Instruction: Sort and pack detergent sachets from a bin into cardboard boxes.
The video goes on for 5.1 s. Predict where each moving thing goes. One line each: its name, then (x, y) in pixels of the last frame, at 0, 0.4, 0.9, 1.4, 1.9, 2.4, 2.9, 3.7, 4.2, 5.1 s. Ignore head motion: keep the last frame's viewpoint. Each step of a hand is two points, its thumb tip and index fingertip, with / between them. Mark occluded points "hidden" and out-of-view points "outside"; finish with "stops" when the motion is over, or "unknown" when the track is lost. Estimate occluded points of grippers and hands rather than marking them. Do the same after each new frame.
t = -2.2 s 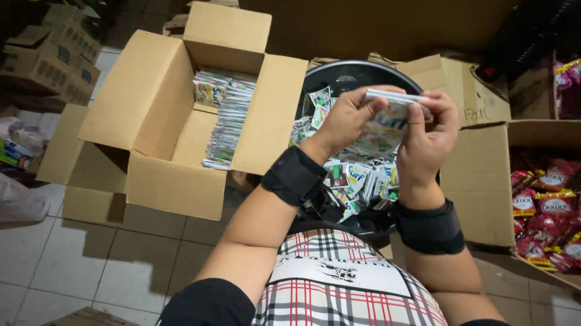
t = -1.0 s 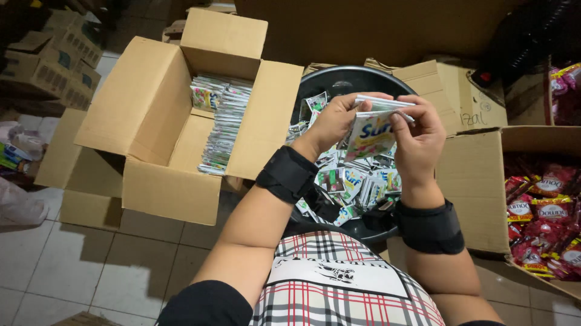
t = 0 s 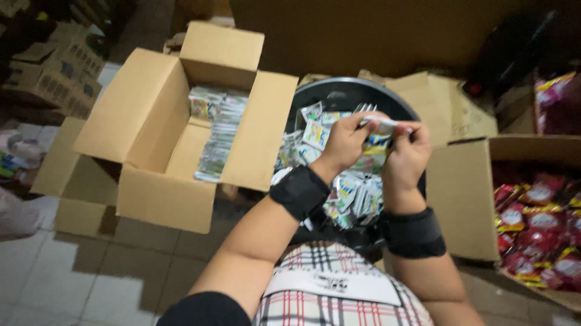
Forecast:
Surf detergent sachet strip: (379, 140) (374, 124) (370, 77) (214, 72) (217, 98) (217, 100) (200, 102) stops
Surf detergent sachet strip: hidden hidden hidden hidden hidden hidden (345, 216) (390, 75) (366, 97) (325, 107)
left hand: (378, 119)/(384, 118) (367, 110)/(365, 107) (373, 100)/(354, 54) (205, 76)/(205, 69) (222, 95)/(224, 90) (215, 103)/(215, 88) (288, 81)/(290, 25) (366, 118)/(369, 106) (363, 86)/(346, 71) (297, 60)/(308, 65)
right hand: (401, 122)/(398, 125) (376, 133)/(381, 121) (391, 133)/(391, 96) (370, 133)/(378, 115) (352, 145)/(361, 132) (346, 178)/(351, 175) (345, 197)/(344, 197) (404, 91)/(406, 58) (393, 82)/(397, 77) (352, 159)/(357, 130)

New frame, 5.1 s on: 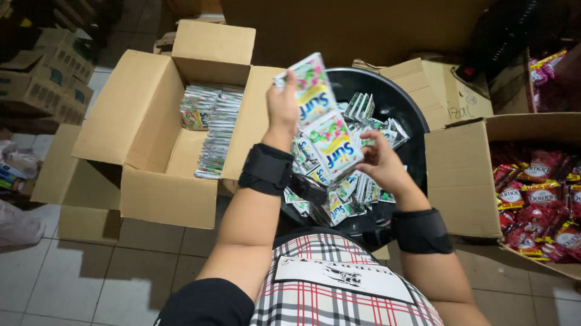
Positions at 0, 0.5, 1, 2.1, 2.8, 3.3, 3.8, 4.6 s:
Surf detergent sachet strip: (323, 118) (350, 148) (351, 144) (358, 142) (369, 130) (365, 127) (348, 95) (206, 123)
left hand: (292, 72)/(303, 75) (335, 109)/(352, 105) (352, 124)/(366, 116) (344, 111)/(374, 110) (361, 110)/(363, 106) (344, 103)/(350, 105) (358, 115)/(330, 72) (204, 103)/(204, 102)
right hand: (355, 169)/(358, 139) (368, 138)/(371, 131) (375, 129)/(392, 118) (372, 127)/(379, 121) (387, 110)/(384, 110) (370, 127)/(384, 107) (355, 139)/(363, 100) (343, 149)/(353, 132)

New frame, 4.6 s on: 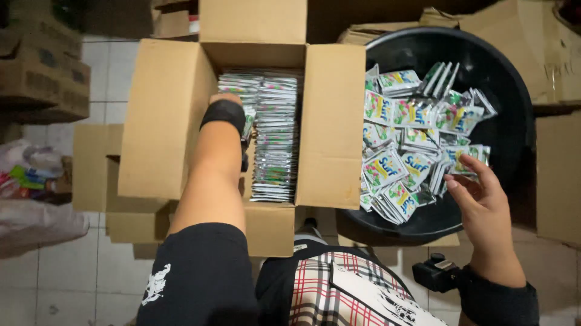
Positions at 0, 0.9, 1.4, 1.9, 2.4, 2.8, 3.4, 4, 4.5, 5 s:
Surf detergent sachet strip: (245, 120) (247, 120) (234, 142) stops
Surf detergent sachet strip: hidden (392, 127) (381, 138) (520, 142) (550, 241) (519, 229) (488, 202) (422, 141) (500, 188) (536, 192)
left hand: (241, 96)/(240, 93) (264, 138)/(260, 126) (367, 105)/(353, 87) (572, 150)/(539, 47) (558, 229)/(551, 175) (545, 189)/(531, 167) (523, 162)/(536, 155) (391, 91)/(404, 73) (488, 145)/(505, 134) (557, 180)/(568, 161)
right hand: (451, 184)/(463, 159) (371, 157)/(375, 142) (397, 137)/(403, 126) (510, 170)/(531, 143) outside outside (543, 164)/(543, 158) (458, 197)/(468, 156) (527, 198)/(532, 186) (580, 172)/outside

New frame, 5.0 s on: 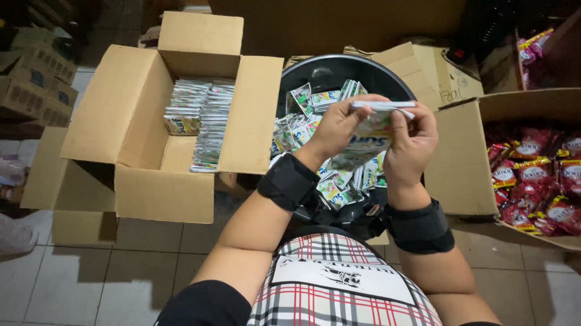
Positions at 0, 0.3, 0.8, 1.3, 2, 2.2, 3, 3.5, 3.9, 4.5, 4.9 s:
Surf detergent sachet strip: (372, 129) (355, 127) (333, 116) (376, 135) (374, 129) (353, 110) (201, 71) (183, 124) (189, 124) (188, 123) (181, 124)
Surf detergent sachet strip: (348, 95) (348, 95) (348, 95) (348, 95) (348, 95) (348, 95) (348, 95) (348, 95) (348, 95) (348, 95) (345, 116)
left hand: (369, 109)/(385, 103) (340, 82)/(352, 79) (303, 73)/(310, 72) (367, 107)/(388, 112) (367, 109)/(371, 106) (339, 85)/(340, 87) (198, 83)/(192, 65) (187, 117)/(188, 118) (186, 117)/(184, 108) (191, 131)/(181, 104) (263, 81)/(257, 40)
right hand: (397, 113)/(402, 113) (368, 143)/(401, 108) (371, 155)/(370, 140) (391, 122)/(401, 118) (395, 108)/(396, 114) (364, 118)/(375, 94) (332, 130)/(334, 103) (341, 137)/(347, 119) (326, 141)/(328, 127) (338, 143)/(341, 132) (343, 140)/(351, 126)

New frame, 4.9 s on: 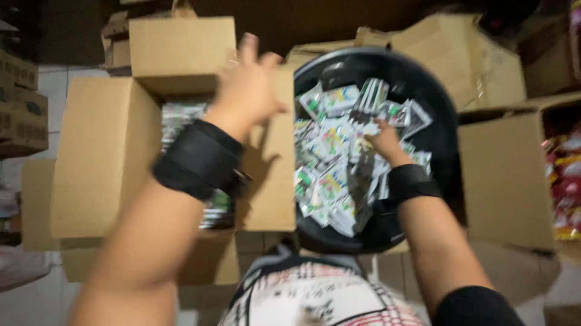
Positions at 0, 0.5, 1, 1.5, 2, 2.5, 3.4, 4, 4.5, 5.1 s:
Surf detergent sachet strip: (368, 113) (368, 85) (451, 59) (370, 117) (390, 103) (465, 78) (459, 210) (379, 144) (416, 178) (452, 191)
left hand: (286, 116)/(273, 61) (371, 141)/(358, 120) (419, 110)/(409, 80) (368, 133)/(351, 116) (367, 158)/(359, 142) (400, 125)/(414, 106) (524, 227)/(517, 178) (374, 133)/(392, 111) (393, 145)/(411, 128) (471, 188)/(483, 157)
right hand: (365, 140)/(374, 122) (369, 104)/(375, 90) (459, 141)/(467, 68) (437, 84)/(444, 52) (386, 120)/(390, 110) (490, 148)/(513, 75) (529, 189)/(539, 186) (419, 211)/(420, 155) (456, 193)/(462, 184) (498, 170)/(512, 167)

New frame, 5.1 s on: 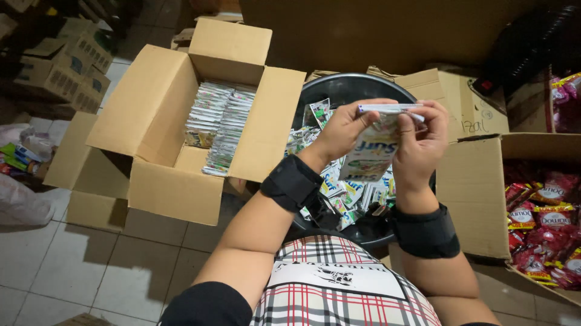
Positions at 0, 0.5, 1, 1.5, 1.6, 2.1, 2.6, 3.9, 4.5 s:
Surf detergent sachet strip: (379, 139) (340, 104) (375, 130) (395, 127) (393, 128) (385, 119) (324, 59) (214, 141) (218, 136)
left hand: (379, 117)/(394, 106) (308, 66)/(317, 59) (364, 112)/(369, 105) (390, 113)/(392, 107) (386, 110)/(384, 104) (371, 91)/(365, 91) (320, 91)/(306, 39) (216, 130)/(215, 132) (218, 136)/(216, 134)
right hand: (403, 115)/(412, 113) (375, 166)/(386, 128) (394, 140)/(399, 136) (412, 117)/(427, 107) (410, 119)/(416, 113) (387, 123)/(395, 102) (359, 118)/(362, 79) (370, 136)/(374, 127) (364, 142)/(372, 131)

